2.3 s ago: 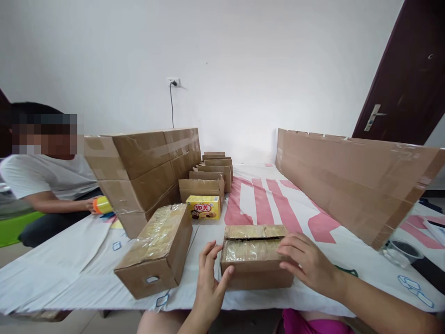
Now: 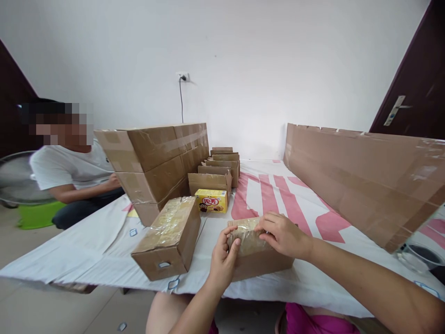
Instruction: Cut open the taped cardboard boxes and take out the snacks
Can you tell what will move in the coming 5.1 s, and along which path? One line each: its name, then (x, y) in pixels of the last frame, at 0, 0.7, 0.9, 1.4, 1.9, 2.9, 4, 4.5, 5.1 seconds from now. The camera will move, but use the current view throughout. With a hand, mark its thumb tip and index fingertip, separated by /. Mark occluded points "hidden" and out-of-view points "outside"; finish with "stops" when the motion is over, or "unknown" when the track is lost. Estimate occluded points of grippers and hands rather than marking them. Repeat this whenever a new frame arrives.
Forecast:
small taped cardboard box with dark snack packets: (259, 250) (258, 249) (259, 249) (260, 250) (272, 256) (262, 253) (267, 254) (270, 259) (270, 260)
left hand: (238, 238)/(235, 229) (237, 238)/(236, 231) (237, 238)/(236, 231) (238, 238)/(237, 231) (243, 238)/(239, 231) (240, 222)/(241, 226) (236, 275)/(241, 273) (246, 252)/(250, 248) (245, 252)/(251, 242)
right hand: (261, 235)/(256, 233) (274, 231)/(265, 231) (273, 232)/(267, 235) (271, 240)/(268, 246) (277, 278)/(273, 287) (279, 256)/(276, 261) (295, 225)/(294, 221) (290, 249)/(291, 246) (281, 244)/(277, 234)

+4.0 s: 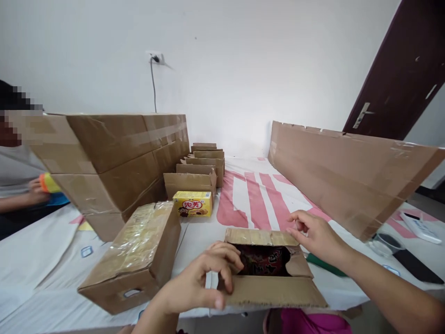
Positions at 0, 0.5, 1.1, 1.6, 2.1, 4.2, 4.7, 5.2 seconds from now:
green utility knife: (325, 265) (325, 265) (325, 265) (325, 265) (325, 265) (322, 243) (314, 242) (313, 242)
left hand: (232, 306)/(236, 297) (238, 264)/(242, 257) (236, 263)/(243, 251) (237, 263)/(242, 252) (235, 263)/(243, 249) (259, 258)/(259, 228) (265, 252)/(264, 232) (264, 252)/(262, 232)
right hand: (290, 228)/(288, 224) (283, 253)/(285, 251) (274, 249)/(270, 238) (269, 241)/(267, 238) (279, 237)/(276, 237) (313, 250)/(308, 242) (306, 251)/(309, 245) (306, 251)/(306, 245)

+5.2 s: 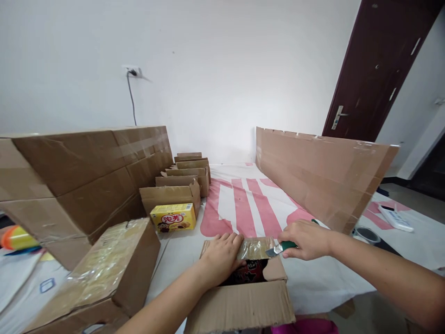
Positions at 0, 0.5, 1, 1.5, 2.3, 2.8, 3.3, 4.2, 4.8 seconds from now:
small taped cardboard box with dark snack packets: (245, 281) (245, 281) (244, 282) (244, 281) (245, 283) (244, 281) (244, 287) (244, 293) (242, 287)
green utility knife: (288, 246) (286, 244) (284, 245) (279, 244) (278, 241) (275, 247) (286, 245) (272, 247) (267, 248)
left hand: (244, 262)/(243, 242) (244, 264)/(243, 243) (245, 264)/(243, 242) (244, 263)/(243, 243) (245, 261)/(243, 242) (245, 261)/(243, 241) (248, 260)/(256, 237) (259, 257)/(259, 262) (251, 252)/(251, 257)
right hand: (283, 256)/(285, 249) (280, 255)/(281, 247) (279, 255)/(282, 248) (274, 255)/(277, 245) (269, 247)/(277, 249) (271, 255)/(273, 246) (273, 249)/(270, 248) (268, 265)/(266, 244) (267, 260)/(265, 252)

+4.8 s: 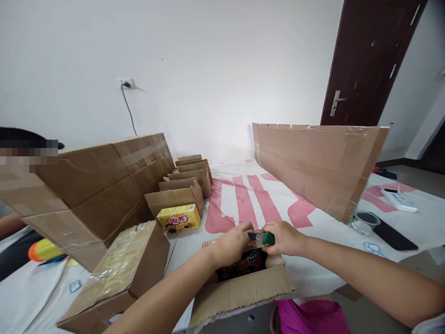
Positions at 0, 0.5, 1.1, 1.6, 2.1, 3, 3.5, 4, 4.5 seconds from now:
green utility knife: (265, 238) (268, 235) (269, 236) (269, 236) (268, 238) (265, 245) (257, 250) stops
strip of clear packing tape: hidden hidden (248, 241) (251, 241) (247, 241) (236, 243) (229, 246) (224, 249) (217, 247)
left hand: (250, 243)/(250, 247) (255, 244)/(256, 247) (235, 241)/(243, 244) (249, 250)/(248, 252) (232, 244)/(237, 249) (228, 235)/(232, 240) (216, 244)/(217, 246) (205, 259)/(206, 258) (208, 242)/(206, 243)
right hand: (265, 249)/(263, 242) (265, 245)/(264, 239) (266, 244)/(267, 241) (266, 245)/(270, 242) (266, 247)/(267, 244) (258, 261)/(266, 245) (251, 267)/(255, 250) stops

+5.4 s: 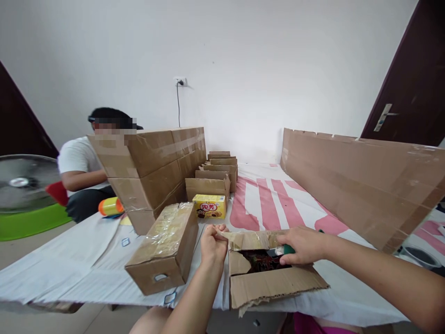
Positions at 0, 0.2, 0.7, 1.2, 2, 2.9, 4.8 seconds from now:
green utility knife: (286, 250) (288, 247) (265, 245) (259, 243) (259, 245) (264, 218) (346, 277)
strip of clear packing tape: (227, 237) (223, 227) (229, 230) (229, 238) (219, 240) (226, 214) (313, 325)
left hand: (220, 230)/(212, 233) (221, 224)/(216, 225) (228, 226)/(222, 221) (232, 235)/(236, 237) (219, 238)/(217, 243) (225, 230)/(220, 217) (312, 325)/(301, 328)
right hand: (282, 263)/(285, 253) (283, 264)/(289, 254) (257, 257)/(266, 251) (254, 258)/(265, 249) (255, 260)/(263, 251) (257, 208)/(259, 198) (332, 320)/(326, 314)

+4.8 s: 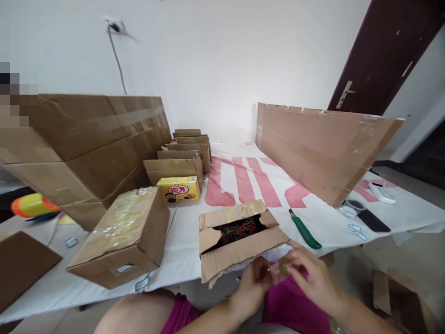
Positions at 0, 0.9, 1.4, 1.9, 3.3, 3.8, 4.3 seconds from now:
strip of clear packing tape: (279, 271) (265, 262) (267, 260) (279, 259) (289, 277) hidden hidden
left hand: (278, 271)/(270, 275) (277, 266)/(270, 263) (275, 269)/(271, 265) (272, 275)/(267, 273) (292, 299)/(295, 283) (275, 264)/(272, 271) (276, 265)/(269, 269)
right hand: (293, 264)/(289, 261) (279, 290)/(267, 261) (278, 293)/(268, 262) (285, 269)/(279, 254) (301, 277)/(293, 274) unknown

